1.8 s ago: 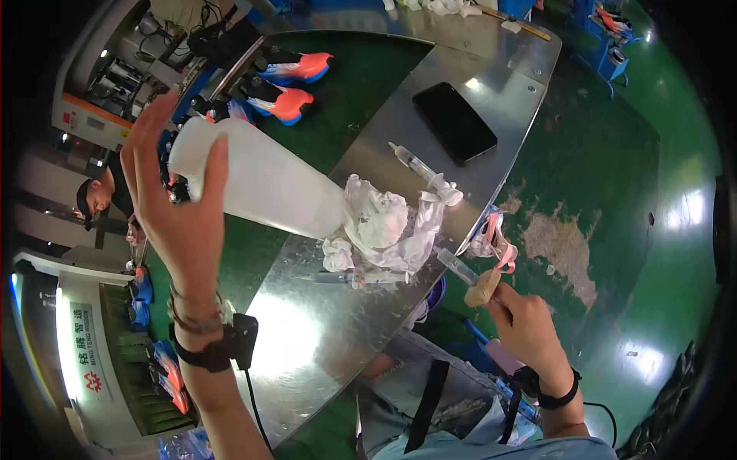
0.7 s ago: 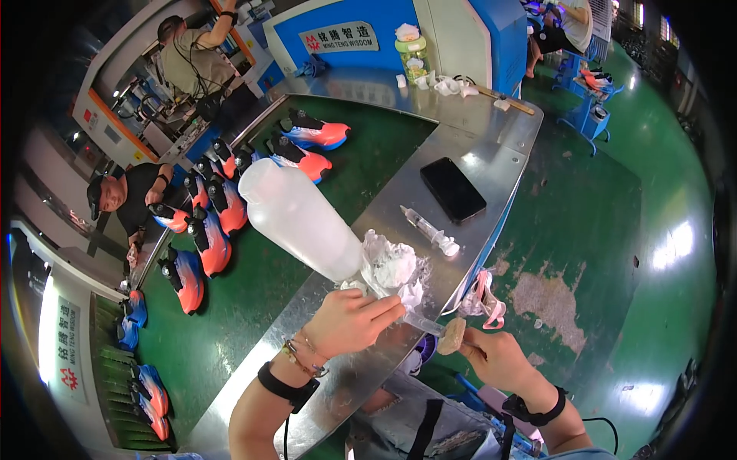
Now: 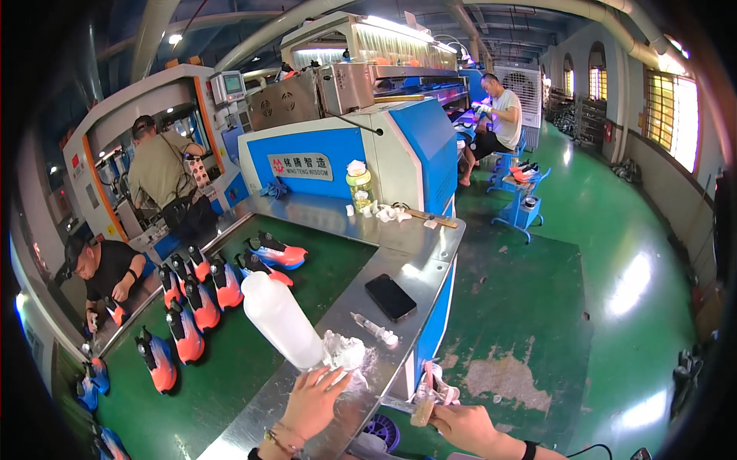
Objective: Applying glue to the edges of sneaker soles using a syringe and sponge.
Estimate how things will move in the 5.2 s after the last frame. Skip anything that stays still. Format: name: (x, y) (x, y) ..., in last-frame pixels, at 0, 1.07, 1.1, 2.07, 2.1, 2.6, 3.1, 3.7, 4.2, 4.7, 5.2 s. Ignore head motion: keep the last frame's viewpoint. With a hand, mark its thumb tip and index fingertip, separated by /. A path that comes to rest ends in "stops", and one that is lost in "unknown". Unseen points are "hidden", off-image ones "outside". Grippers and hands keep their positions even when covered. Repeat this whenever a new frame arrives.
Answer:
clear syringe with tan sponge collar: (417, 411) outside outside (390, 421) (390, 420) (393, 410) (368, 448) outside outside outside outside
left hand: (336, 395)/(345, 386) outside outside (265, 391)/(272, 371) (269, 390)/(277, 368) (286, 364)/(282, 357) (274, 429)/(275, 423) outside outside outside outside
right hand: (437, 420)/(442, 416) outside outside (406, 425)/(401, 420) (403, 424)/(397, 418) (389, 418)/(390, 403) (379, 451)/(367, 444) outside outside outside outside

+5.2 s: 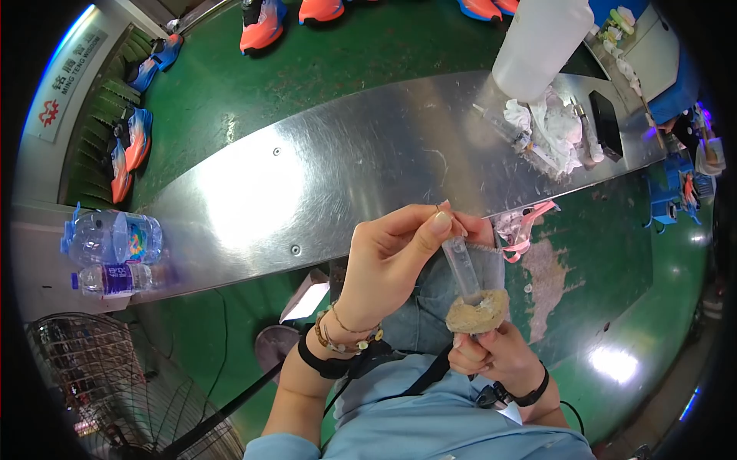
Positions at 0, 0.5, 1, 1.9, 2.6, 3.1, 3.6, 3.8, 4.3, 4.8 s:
clear syringe with tan sponge collar: (472, 297) (468, 297) (458, 297) (441, 259) (442, 254) (437, 308) (429, 300) (434, 306) (439, 276) (431, 272)
yellow needle tip: hidden hidden hidden (446, 225) (447, 220) (437, 227) (414, 207) (428, 224) (429, 262) (421, 268)
left hand: (441, 219)/(456, 237) (447, 232)/(453, 247) (430, 224)/(452, 235) (446, 255)/(453, 211) (450, 255)/(460, 213) (438, 282)/(460, 219) (422, 270)/(442, 206) (431, 276)/(454, 220) (445, 288)/(463, 252) (432, 278)/(468, 255)
right hand: (494, 326)/(452, 341) (465, 320)/(461, 305) (454, 327)/(436, 320) (425, 293)/(402, 302) (427, 297)/(414, 306) (428, 377)/(435, 379) (424, 379)/(428, 403) (416, 363)/(422, 399) (430, 286)/(402, 306) (428, 267)/(415, 269)

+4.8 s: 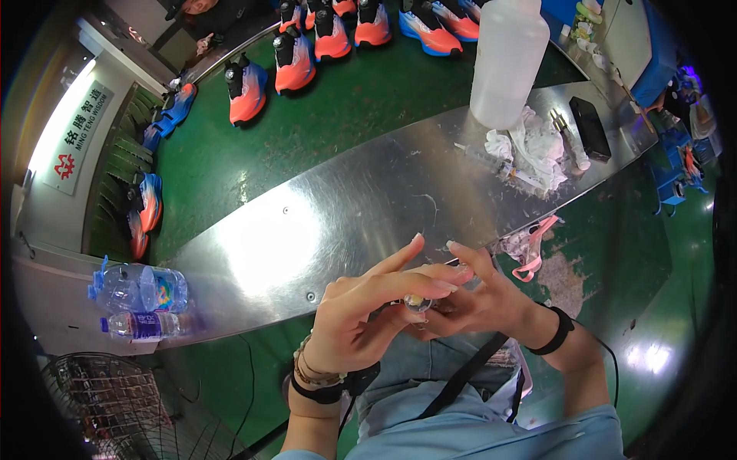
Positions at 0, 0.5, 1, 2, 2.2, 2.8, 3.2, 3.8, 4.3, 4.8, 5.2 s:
clear syringe with tan sponge collar: (423, 302) (418, 287) (464, 219) (445, 251) (435, 244) (445, 200) (449, 196) (411, 232) (404, 232) (414, 223) (414, 224)
yellow needle tip: (413, 300) (403, 297) (476, 206) (451, 249) (440, 238) (459, 155) (467, 149) (390, 225) (377, 220) (404, 201) (406, 206)
left hand: (421, 307)/(441, 286) (418, 286)/(427, 282) (386, 282)/(333, 217) (322, 265)/(303, 232) (331, 251)/(307, 213) (372, 245)/(350, 215) (374, 253)/(360, 214) (374, 279)/(361, 266) (355, 295)/(341, 289) (340, 296)/(327, 288) (332, 297)/(322, 272)
right hand: (426, 299)/(411, 301) (432, 252)/(409, 278) (450, 231)/(424, 246) (434, 245)/(409, 272) (430, 246)/(407, 263) (428, 223)/(405, 227) (430, 225)/(409, 221) (416, 233)/(394, 240) (410, 234)/(390, 238) (418, 226)/(387, 232) (417, 226)/(386, 232)

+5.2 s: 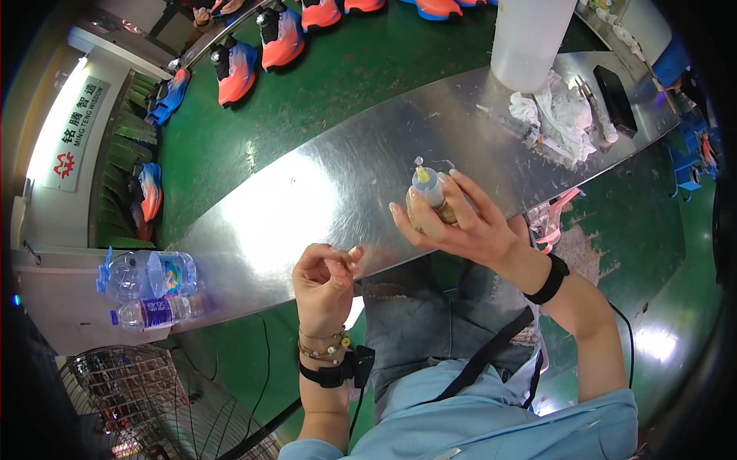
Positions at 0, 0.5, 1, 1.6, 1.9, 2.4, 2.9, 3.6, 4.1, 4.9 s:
clear syringe with tan sponge collar: (432, 195) (428, 198) (437, 176) (440, 178) (442, 174) (459, 166) (582, 149) (591, 190) (582, 192) (589, 160)
coral and blue sneaker: (234, 72) (234, 72) (234, 72) (234, 72) (234, 72) (234, 72) (234, 72) (226, 83) (239, 94) (298, 254)
yellow needle tip: (423, 175) (411, 171) (430, 127) (433, 127) (439, 125) (463, 119) (586, 98) (584, 141) (579, 132) hidden
left hand: (341, 279)/(330, 252) (347, 239)/(346, 230) (341, 234)/(340, 226) (340, 235)/(340, 225) (340, 235)/(341, 226) (332, 236)/(333, 227) (233, 134)/(244, 137) (208, 105)/(216, 110) (231, 126)/(241, 123) (207, 277)/(218, 258)
right hand: (435, 197)/(401, 204) (431, 202)/(407, 207) (437, 192)/(407, 193) (437, 193)/(412, 192) (439, 193)/(413, 193) (449, 194)/(432, 185) (546, 204)/(584, 146) (565, 285)/(594, 204) (556, 264)/(586, 201) (616, 198)/(594, 150)

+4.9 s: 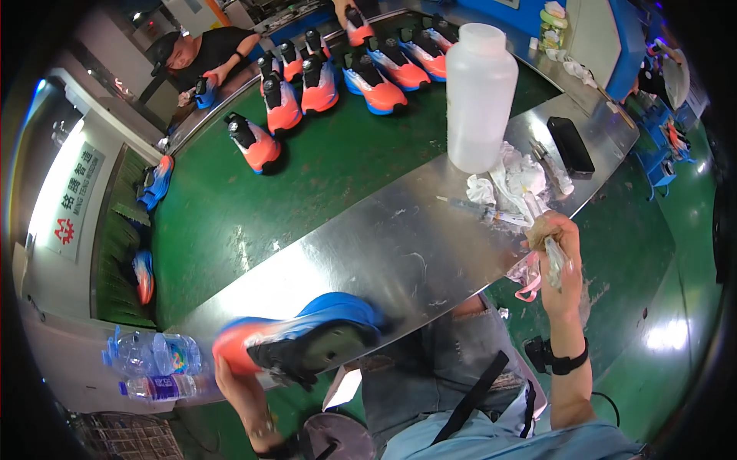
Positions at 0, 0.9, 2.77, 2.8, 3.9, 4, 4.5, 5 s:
clear syringe with tan sponge collar: (545, 230) (509, 335) (440, 324) (441, 321) (423, 331) (428, 337) (465, 361) (517, 367)
coral and blue sneaker: (302, 339) (265, 279) (319, 281) (319, 281) (356, 337) (357, 335) (354, 331) (372, 318)
yellow needle tip: hidden (406, 316) (390, 299) (392, 296) (382, 305) (384, 312) (413, 335) (457, 325)
left hand: (218, 357)/(227, 340) (381, 352)/(351, 265) (246, 217)/(245, 199) (245, 218)/(244, 201) (356, 410)/(354, 382) (363, 413)/(364, 386) (393, 411)/(407, 371) (422, 355)/(434, 303)
right hand: (570, 260)/(551, 216) (629, 331)/(577, 354) (506, 343)/(465, 357) (505, 341)/(464, 356) (480, 334)/(452, 373) (483, 343)/(458, 379) (531, 370)/(492, 405) (583, 396)/(544, 427)

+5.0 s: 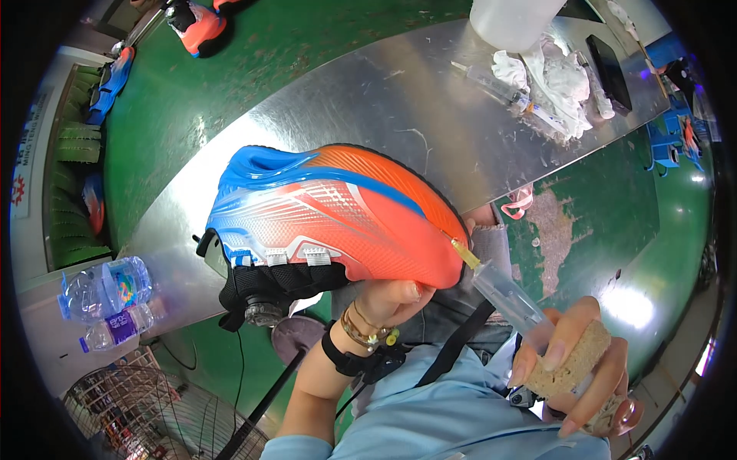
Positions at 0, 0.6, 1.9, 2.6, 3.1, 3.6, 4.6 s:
clear syringe with tan sponge collar: (547, 339) (542, 326) hidden (619, 156) (587, 130) (583, 138) (602, 141)
coral and blue sneaker: (332, 232) (343, 193) (136, 141) (114, 121) stops
yellow needle tip: (465, 254) (489, 216) hidden (587, 30) hidden hidden hidden
left hand: (406, 292)/(423, 209) (428, 228)/(436, 154) (134, 144)/(145, 132) (100, 55)/outside (116, 417)/(128, 414) unknown
right hand: (625, 412)/(565, 433) (574, 446)/(538, 435) unknown

